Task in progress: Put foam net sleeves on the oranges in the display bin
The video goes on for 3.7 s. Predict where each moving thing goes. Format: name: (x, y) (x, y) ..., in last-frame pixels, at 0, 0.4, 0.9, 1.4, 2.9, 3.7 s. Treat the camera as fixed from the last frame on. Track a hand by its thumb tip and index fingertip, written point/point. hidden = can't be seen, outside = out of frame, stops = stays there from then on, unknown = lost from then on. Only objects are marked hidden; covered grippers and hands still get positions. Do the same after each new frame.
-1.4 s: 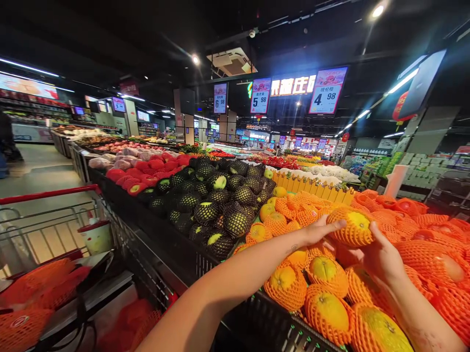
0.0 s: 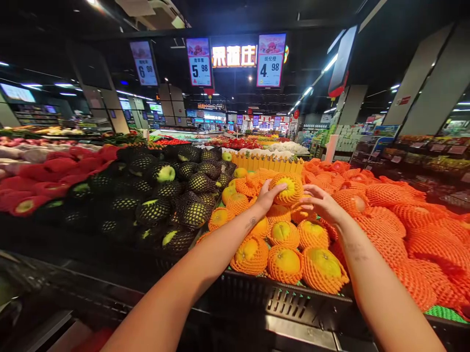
orange in foam net: (286, 190) (295, 193) (311, 186) (307, 165) (272, 162) (248, 186)
left hand: (287, 184)/(278, 180) (290, 183)/(286, 186) (307, 209)/(307, 170) (311, 178)/(304, 155) (267, 168)/(269, 162) (261, 186)/(266, 181)
right hand: (303, 197)/(302, 190) (294, 195)/(296, 186) (316, 180)/(310, 180) (379, 173)/(408, 170) (355, 176)/(365, 169) (297, 197)/(299, 198)

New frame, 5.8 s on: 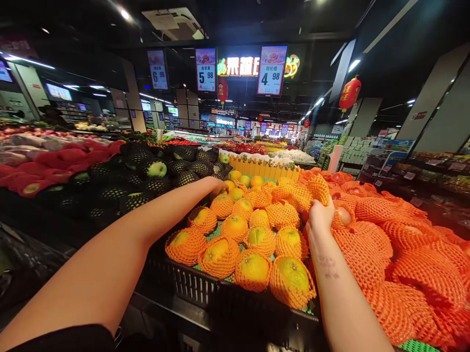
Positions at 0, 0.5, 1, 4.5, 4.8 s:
orange foam net sleeve: (319, 191) (319, 188) (316, 188) (258, 211) (269, 197)
orange: (228, 186) (227, 179) (226, 171) (258, 213) (269, 198)
right hand: (312, 198)/(317, 190) (312, 189)/(315, 190) (307, 191)/(312, 192) (257, 204)/(254, 207) (269, 199)/(270, 195)

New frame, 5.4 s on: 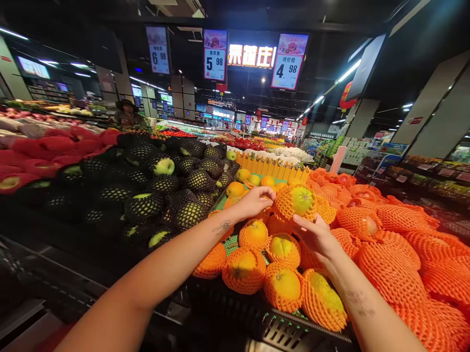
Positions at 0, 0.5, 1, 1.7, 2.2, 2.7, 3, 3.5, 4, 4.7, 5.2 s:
orange foam net sleeve: (294, 205) (284, 203) (261, 184) (247, 172) (253, 178) (250, 178) (248, 178) (248, 180) (248, 180) (245, 184) (241, 190)
orange: (297, 202) (283, 199) (260, 182) (247, 172) (254, 178) (251, 178) (249, 178) (248, 180) (249, 180) (246, 184) (241, 189)
orange foam net sleeve: hidden hidden hidden hidden hidden (321, 197) (321, 203) (325, 200) (324, 201) (322, 205) (306, 203)
orange: hidden hidden hidden hidden hidden hidden hidden hidden hidden (278, 159) (281, 221)
left hand: (272, 204)/(274, 201) (287, 217)/(284, 184) unknown
right hand: (292, 216)/(293, 197) (319, 200)/(290, 196) (343, 195)/(327, 188) (339, 200)/(328, 190) (330, 200)/(324, 192) (330, 201)/(331, 195) (328, 206)/(326, 199) (331, 205)/(329, 198) (330, 206)/(329, 198) (328, 201)/(332, 196) (311, 205)/(317, 198)

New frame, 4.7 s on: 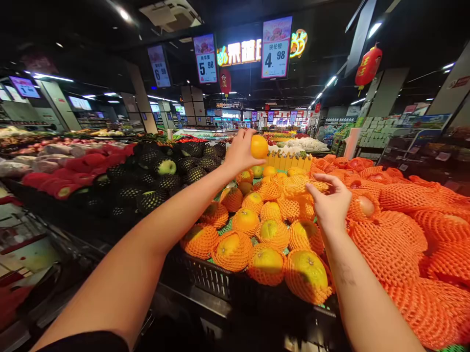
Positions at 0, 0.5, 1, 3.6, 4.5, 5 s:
orange foam net sleeve: (303, 186) (290, 186) (293, 185) (269, 200) (263, 206) (271, 195)
orange: (258, 147) (264, 205) (260, 203) (258, 207) (261, 207) (267, 195)
left hand: (262, 163)/(257, 136) (277, 198)/(271, 193) (244, 174)/(240, 172) (258, 187)/(257, 185) (261, 198)/(257, 197) (263, 175)/(274, 193)
right hand: (306, 181)/(313, 176) (292, 187)/(302, 181) (306, 180)/(309, 175) (271, 196)/(279, 197) (271, 196)/(279, 201) (283, 181)/(289, 187)

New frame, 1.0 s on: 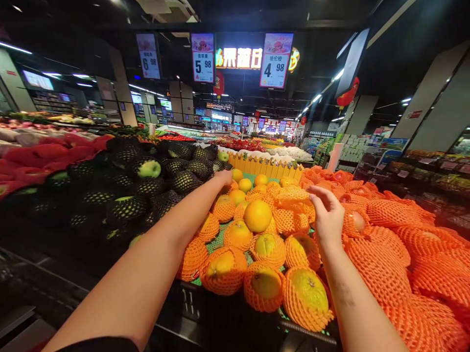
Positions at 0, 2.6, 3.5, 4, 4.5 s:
orange foam net sleeve: (294, 198) (267, 213) (260, 218) (270, 208) (267, 206)
orange: (258, 216) (256, 221) (259, 221) (268, 209) (265, 207)
left hand: (237, 181)/(233, 178) (255, 198)/(254, 195) (257, 210)/(253, 209) (262, 186)/(272, 206) (258, 189)/(266, 203)
right hand: (308, 195)/(309, 189) (269, 208)/(277, 210) (269, 208)/(277, 214) (286, 196)/(290, 201) (281, 193)/(270, 203)

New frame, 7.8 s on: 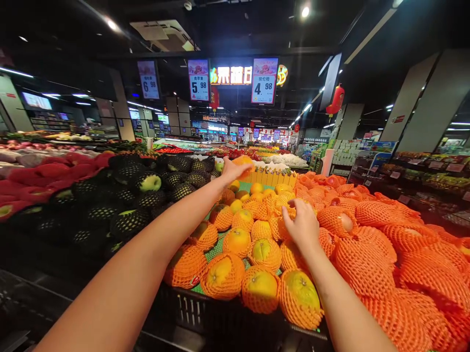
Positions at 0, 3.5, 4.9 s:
orange foam net sleeve: (244, 164) (241, 188) (241, 188)
orange: (244, 164) (241, 188) (241, 188)
orange: hidden (262, 205) (272, 223)
orange foam net sleeve: (286, 221) (282, 216) (273, 225)
left hand: (251, 170)/(230, 155) (255, 194)/(263, 194) (268, 211)/(263, 215)
right hand: (286, 207)/(288, 206) (269, 224)/(270, 202) (277, 222)/(277, 218)

